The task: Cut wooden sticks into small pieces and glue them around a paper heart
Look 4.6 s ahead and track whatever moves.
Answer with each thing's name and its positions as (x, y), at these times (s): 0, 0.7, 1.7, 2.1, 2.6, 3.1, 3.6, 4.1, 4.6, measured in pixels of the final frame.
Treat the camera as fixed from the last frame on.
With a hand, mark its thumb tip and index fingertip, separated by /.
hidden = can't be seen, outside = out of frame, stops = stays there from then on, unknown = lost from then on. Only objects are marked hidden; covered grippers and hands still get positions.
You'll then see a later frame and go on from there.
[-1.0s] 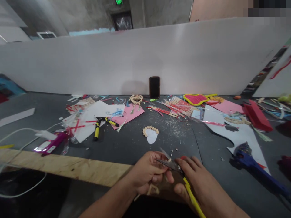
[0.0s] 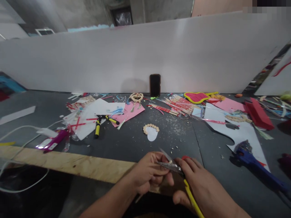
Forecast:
scissors with yellow and red handles: (182, 173) (182, 170) (180, 171) (183, 170) (182, 171) (183, 169) (188, 148) (183, 131) (168, 126)
thin wooden stick: (154, 182) (162, 165) (159, 167) (161, 163) (150, 182) (160, 162) (149, 161) (131, 149) (127, 149)
left hand: (174, 170)/(169, 167) (173, 156)/(169, 161) (171, 160)/(168, 162) (169, 154)/(169, 157) (171, 165)/(168, 166) (168, 153)/(169, 157) (164, 151)/(163, 158) (143, 128)/(142, 130) (140, 126)/(140, 130)
right hand: (173, 189)/(174, 162) (176, 171)/(179, 171) (177, 170)/(177, 168) (175, 167)/(179, 170) (171, 188)/(175, 159) (173, 164)/(177, 168) (190, 153)/(188, 142) (187, 132)/(191, 132) (168, 109)/(169, 105)

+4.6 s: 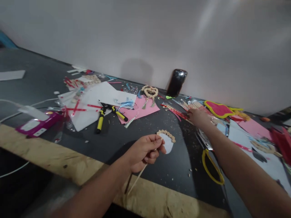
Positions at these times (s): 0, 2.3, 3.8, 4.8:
scissors with yellow and red handles: (210, 155) outside outside outside
thin wooden stick: (144, 169) (178, 200) (187, 211) outside
left hand: (164, 140)/(161, 144) (197, 190)/(188, 187) (204, 201)/(196, 203) (211, 211)/(198, 213)
right hand: (187, 117)/(188, 113) outside/(266, 183) outside/(196, 197) outside/(199, 200)

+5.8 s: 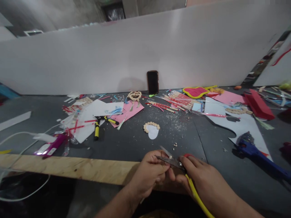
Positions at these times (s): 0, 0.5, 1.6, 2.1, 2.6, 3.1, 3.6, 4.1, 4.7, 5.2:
scissors with yellow and red handles: (184, 171) (186, 170) (187, 169) (188, 171) (189, 168) (187, 170) (188, 164) (188, 133) (186, 130) (186, 130)
thin wooden stick: (156, 179) (159, 176) (161, 170) (164, 165) (163, 173) (165, 168) (166, 169) (147, 150) (128, 141) (126, 135)
left hand: (174, 161)/(169, 163) (176, 163)/(171, 165) (175, 161)/(173, 165) (174, 156)/(174, 159) (179, 161)/(176, 166) (175, 158)/(176, 163) (177, 156)/(175, 163) (161, 141)/(158, 144) (138, 122)/(138, 124) (136, 120)/(137, 124)
right hand: (183, 172)/(178, 163) (174, 196)/(178, 160) (176, 183)/(178, 160) (180, 169)/(184, 170) (178, 187)/(180, 158) (181, 169)/(183, 167) (182, 164)/(184, 161) (190, 135)/(191, 130) (168, 98)/(166, 99) (156, 93)/(158, 93)

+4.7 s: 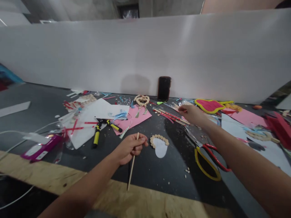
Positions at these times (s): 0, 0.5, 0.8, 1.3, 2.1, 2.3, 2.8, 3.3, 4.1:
scissors with yellow and red handles: (203, 150) (203, 150) (203, 150) (203, 150) (203, 150) (201, 151) (201, 148) (235, 183) (194, 206)
thin wooden stick: (133, 161) (131, 152) (131, 151) (130, 160) (142, 195) (146, 210) outside (159, 211) (168, 208)
left hand: (147, 137)/(146, 139) (144, 134)/(144, 138) (144, 135)/(145, 139) (146, 139)/(147, 142) (165, 170)/(168, 166) (172, 192)/(175, 181) (171, 204)/(174, 196) (176, 194)/(173, 197) (186, 193)/(185, 198)
right hand: (181, 111)/(179, 111) (166, 101)/(167, 102) (165, 101)/(166, 101) (177, 135)/(177, 138) (196, 180)/(191, 178) (208, 169)/(203, 160) (208, 157)/(208, 148) (236, 217)/(235, 169) outside/(190, 195)

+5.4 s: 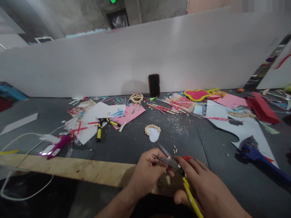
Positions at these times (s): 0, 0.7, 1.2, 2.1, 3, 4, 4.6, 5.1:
scissors with yellow and red handles: (182, 173) (185, 173) (186, 175) (188, 176) (188, 170) (188, 168) (188, 172) (195, 155)
thin wooden stick: (159, 171) (160, 173) (161, 177) (163, 176) (163, 172) (165, 170) (165, 166) (156, 164)
left hand: (170, 163)/(170, 165) (175, 163)/(172, 165) (177, 163)/(172, 167) (178, 167)/(174, 168) (177, 162)/(175, 166) (177, 160)/(175, 165) (174, 157)/(175, 160) (168, 155)/(167, 160)
right hand: (176, 189)/(175, 160) (178, 195)/(175, 159) (184, 179)/(178, 163) (185, 179)/(180, 164) (178, 188)/(180, 161) (178, 185)/(180, 160) (180, 170)/(185, 172) (191, 159)/(191, 149)

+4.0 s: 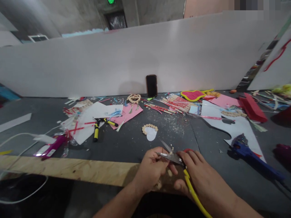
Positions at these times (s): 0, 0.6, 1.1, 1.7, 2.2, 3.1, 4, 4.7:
scissors with yellow and red handles: (183, 165) (183, 168) (190, 153) (186, 137) stops
thin wooden stick: (161, 167) (161, 164) (153, 161) (128, 132) (125, 136) stops
left hand: (172, 157)/(171, 161) (170, 154)/(171, 157) (164, 152)/(164, 157) (138, 125)/(139, 125) (150, 101)/(151, 102) (150, 100)/(151, 100) (172, 152)/(172, 146) (171, 147)/(173, 147)
right hand: (173, 181)/(176, 157) (175, 166)/(180, 169) (186, 156)/(187, 147) (187, 136)/(187, 133) (181, 135)/(177, 132) (183, 133)/(178, 132) (185, 132)/(181, 131) (183, 133)/(180, 133)

